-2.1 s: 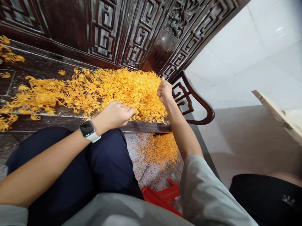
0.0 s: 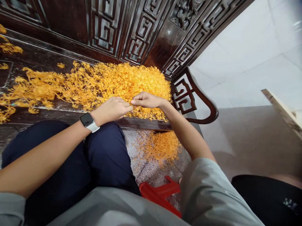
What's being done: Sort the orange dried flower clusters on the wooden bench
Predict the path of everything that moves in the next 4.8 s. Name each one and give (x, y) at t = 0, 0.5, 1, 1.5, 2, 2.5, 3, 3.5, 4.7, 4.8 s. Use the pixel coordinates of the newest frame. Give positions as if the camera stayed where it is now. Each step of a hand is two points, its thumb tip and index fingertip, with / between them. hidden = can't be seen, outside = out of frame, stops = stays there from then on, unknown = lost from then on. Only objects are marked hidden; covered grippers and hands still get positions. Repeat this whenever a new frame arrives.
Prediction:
orange branching flower sprig: (132, 104) (132, 108) (110, 75) (110, 70) (115, 77) (94, 72) (105, 71) (97, 54) (94, 66) (77, 56)
left hand: (128, 109)/(127, 111) (128, 111)/(122, 115) (113, 78)/(119, 80) (113, 77)/(117, 73) (118, 78)/(115, 87) (97, 54)/(97, 69) (111, 64)/(109, 76) (106, 55)/(104, 69) (91, 47)/(98, 68) (79, 39)/(90, 63)
right hand: (133, 101)/(140, 107) (160, 65)/(165, 79) unknown

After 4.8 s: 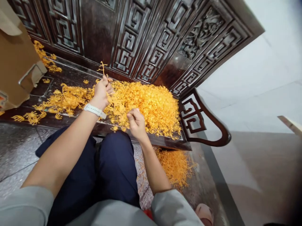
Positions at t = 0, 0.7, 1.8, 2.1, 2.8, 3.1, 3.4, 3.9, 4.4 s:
orange branching flower sprig: (105, 78) (97, 78) (149, 115) (152, 113) (131, 102) (134, 105) (139, 109) (137, 103) (135, 98)
left hand: (109, 67)/(113, 83) (95, 66)/(101, 76) (147, 122)/(139, 125) (148, 119)/(143, 124) (137, 105)/(133, 112) (136, 107)/(132, 114) (138, 113)/(133, 118) (139, 110)/(135, 117) (133, 98)/(132, 108)
right hand: (126, 114)/(128, 121) (139, 151)/(139, 154) (163, 98)/(156, 107) unknown

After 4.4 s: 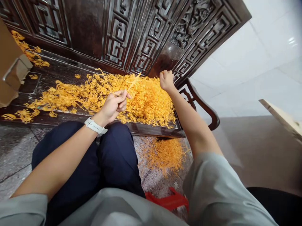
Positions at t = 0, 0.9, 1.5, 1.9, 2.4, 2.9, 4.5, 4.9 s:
orange branching flower sprig: (129, 88) (121, 76) (136, 96) (140, 86) (137, 84) (134, 82) (142, 89) (138, 87)
left hand: (127, 88)/(127, 97) (129, 66)/(127, 71) (139, 98)/(129, 102) (142, 91)/(129, 99) (138, 86)/(134, 95) (138, 86)/(133, 94) (142, 88)/(138, 95) (138, 87)/(135, 93)
right hand: (161, 68)/(158, 76) (137, 84)/(135, 92) (139, 88)/(140, 94) (160, 71)/(160, 76) (149, 75)/(150, 86) (161, 80)/(134, 84) (163, 76)/(158, 84) (167, 70)/(154, 77)

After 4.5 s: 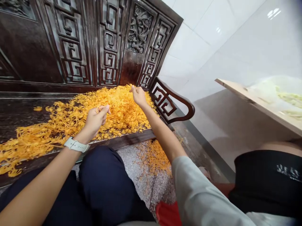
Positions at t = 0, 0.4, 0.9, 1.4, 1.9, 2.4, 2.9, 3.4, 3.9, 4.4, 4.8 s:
orange branching flower sprig: (111, 107) (108, 106) (109, 113) (106, 113) (95, 107) (101, 109) (110, 109) (52, 76) (104, 113) (92, 94) (63, 90)
left hand: (111, 106)/(109, 114) (107, 107)/(107, 112) (113, 115)/(102, 124) (104, 115)/(99, 125) (93, 104)/(96, 115) (98, 110)/(96, 106) (82, 114)/(86, 114) (63, 86)/(72, 101) (100, 102)/(103, 112) (80, 97)/(85, 106) (58, 94)/(69, 104)
right hand: (132, 86)/(130, 94) (130, 82)/(123, 90) (117, 92)/(126, 102) (128, 78)/(129, 87) (127, 89)/(130, 94) (113, 110)/(115, 115) (139, 101)/(134, 107) (101, 129)/(105, 120) (102, 131)/(104, 128) (102, 134)/(102, 140) (78, 209)/(85, 202)

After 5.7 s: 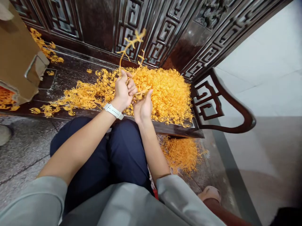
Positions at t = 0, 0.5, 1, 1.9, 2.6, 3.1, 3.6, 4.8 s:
orange branching flower sprig: (131, 56) (133, 55) (113, 50) (251, 139) hidden hidden hidden hidden
orange flower sprig with blossoms: hidden hidden hidden hidden (114, 97) (120, 92) (125, 98) (135, 116)
tangled orange flower cluster: (80, 96) (80, 96) (80, 96) (80, 96) (80, 96) (80, 96) (99, 100) (99, 100)
left hand: (121, 64)/(130, 73) (119, 54)/(128, 67) (109, 52)/(113, 65) (140, 111)/(145, 111) (121, 95)/(116, 92) (124, 101)/(126, 92) (107, 89)/(114, 85) (114, 101)/(113, 101)
right hand: (153, 88)/(137, 93) (146, 105)/(142, 119) (157, 82)/(162, 83) (229, 136)/(223, 139) (155, 122)/(153, 123) (125, 97)/(125, 99) (134, 104)/(134, 105) (163, 112)/(158, 114)

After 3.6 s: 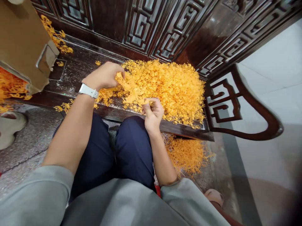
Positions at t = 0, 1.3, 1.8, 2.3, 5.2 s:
orange flower sprig with blossoms: (134, 93) (143, 113) (147, 112) (160, 116) (192, 122)
tangled orange flower cluster: (106, 94) (107, 94) (110, 94) hidden (107, 107)
left hand: (115, 82)/(123, 79) (121, 95)/(120, 96) (116, 75)/(108, 75) unknown
right hand: (144, 101)/(143, 102) (174, 111)/(168, 112) (197, 116)/(187, 124) (206, 127)/(202, 132) outside/(283, 115)

